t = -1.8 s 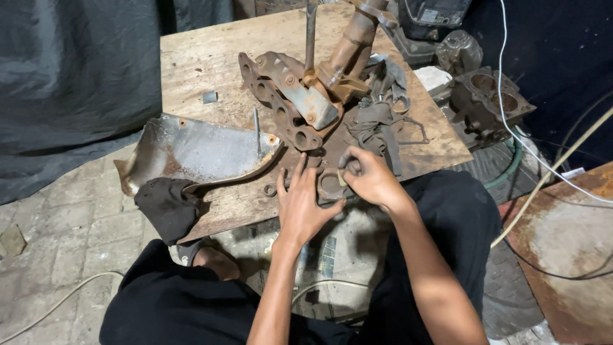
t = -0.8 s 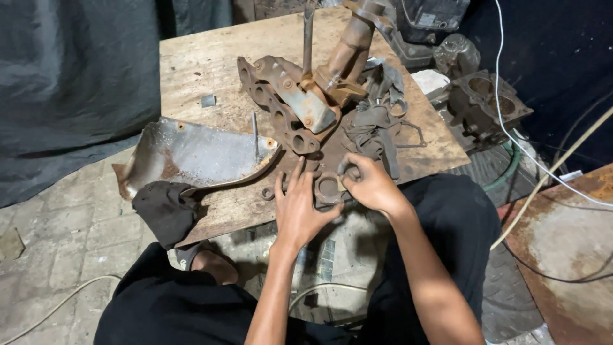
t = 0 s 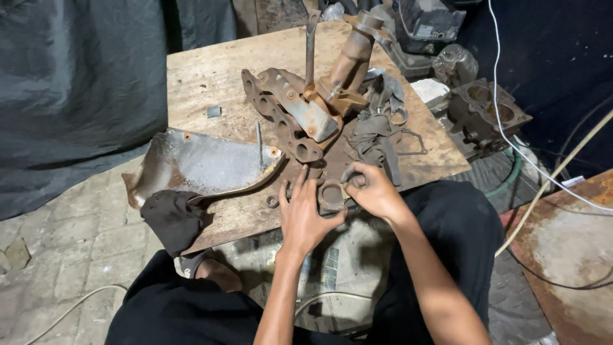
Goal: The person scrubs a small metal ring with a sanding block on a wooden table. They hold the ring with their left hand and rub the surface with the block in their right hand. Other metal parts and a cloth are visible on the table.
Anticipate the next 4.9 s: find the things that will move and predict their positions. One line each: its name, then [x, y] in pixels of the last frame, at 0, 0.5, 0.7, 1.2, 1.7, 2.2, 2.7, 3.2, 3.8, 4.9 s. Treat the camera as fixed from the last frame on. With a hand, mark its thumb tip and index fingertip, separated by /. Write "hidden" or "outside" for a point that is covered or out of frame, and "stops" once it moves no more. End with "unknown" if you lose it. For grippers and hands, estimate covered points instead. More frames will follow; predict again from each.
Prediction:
right hand: [347, 185]/[343, 180] [342, 181]/[337, 175] [350, 187]/[340, 182] [346, 183]/[339, 176] [345, 182]/[341, 172] [351, 186]/[343, 176] [345, 174]/[342, 165] [344, 179]/[339, 173] stops

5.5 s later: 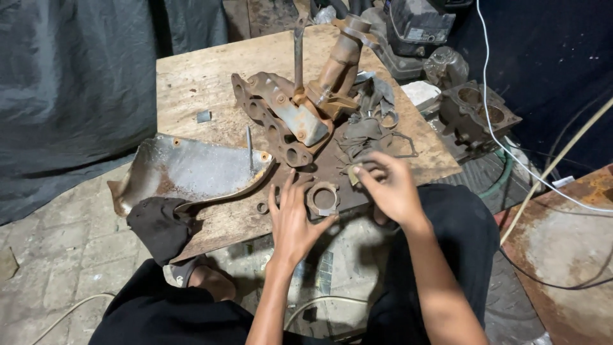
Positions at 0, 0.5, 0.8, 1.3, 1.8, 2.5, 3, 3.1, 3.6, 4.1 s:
small tan sanding block: [353, 175] [340, 194] [340, 183] [343, 185] [342, 187] [335, 184] [340, 183] [341, 184] [337, 188] [338, 188]
right hand: [359, 171]/[355, 161] [345, 191]/[342, 189] [340, 184]/[338, 177] [343, 182]/[337, 177] [343, 182]/[339, 175] [336, 180]/[335, 171] [340, 180]/[336, 172] [341, 182]/[337, 174] [336, 186]/[333, 177] [337, 188]/[330, 178]

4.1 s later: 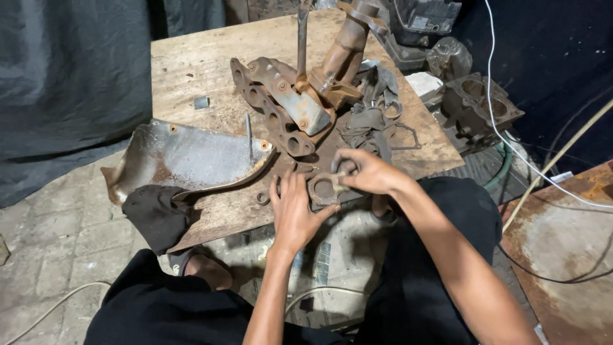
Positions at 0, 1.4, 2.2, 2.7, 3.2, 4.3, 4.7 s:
right hand: [338, 182]/[331, 171] [334, 181]/[332, 169] [340, 184]/[329, 170] [337, 173]/[329, 157] [338, 184]/[329, 167] [336, 168]/[333, 152] [332, 178]/[324, 163]

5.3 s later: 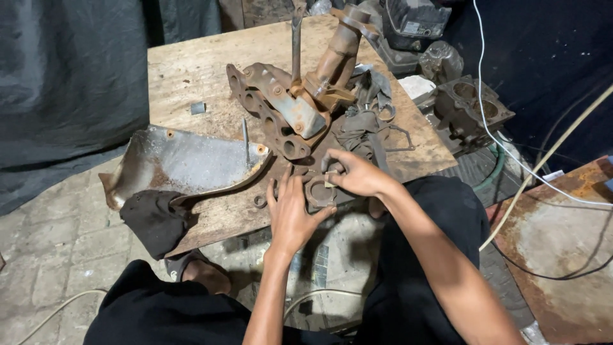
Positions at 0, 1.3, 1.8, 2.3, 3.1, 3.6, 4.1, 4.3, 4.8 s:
small tan sanding block: [330, 180] [327, 180] [338, 152] [333, 176] [332, 182] stops
right hand: [328, 178]/[323, 157] [330, 177]/[326, 156] [338, 150]/[336, 138] [335, 183]/[333, 167] [335, 176]/[331, 172] [336, 173]/[336, 172] [335, 174]/[336, 174] [338, 174]/[338, 174] [331, 176]/[332, 174]

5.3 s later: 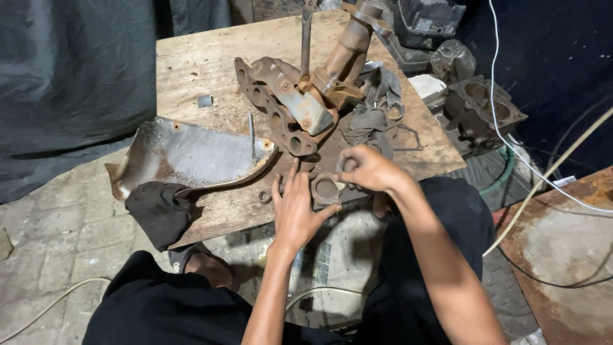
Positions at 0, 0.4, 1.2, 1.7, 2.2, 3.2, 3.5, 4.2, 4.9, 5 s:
left hand: [339, 210]/[316, 182] [339, 211]/[315, 183] [340, 210]/[315, 182] [337, 208]/[318, 180] [326, 208]/[314, 178] [322, 210]/[310, 182] stops

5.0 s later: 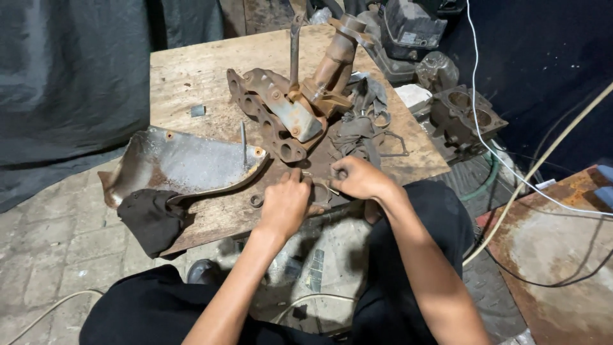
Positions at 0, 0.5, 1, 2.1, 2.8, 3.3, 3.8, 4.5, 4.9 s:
right hand: [331, 181]/[340, 186] [326, 176]/[335, 177] [331, 180]/[342, 182] [328, 181]/[334, 179] [332, 182]/[335, 181] [335, 187]/[337, 183] [339, 181]/[336, 179] [328, 179]/[329, 178] [337, 183]/[337, 182]

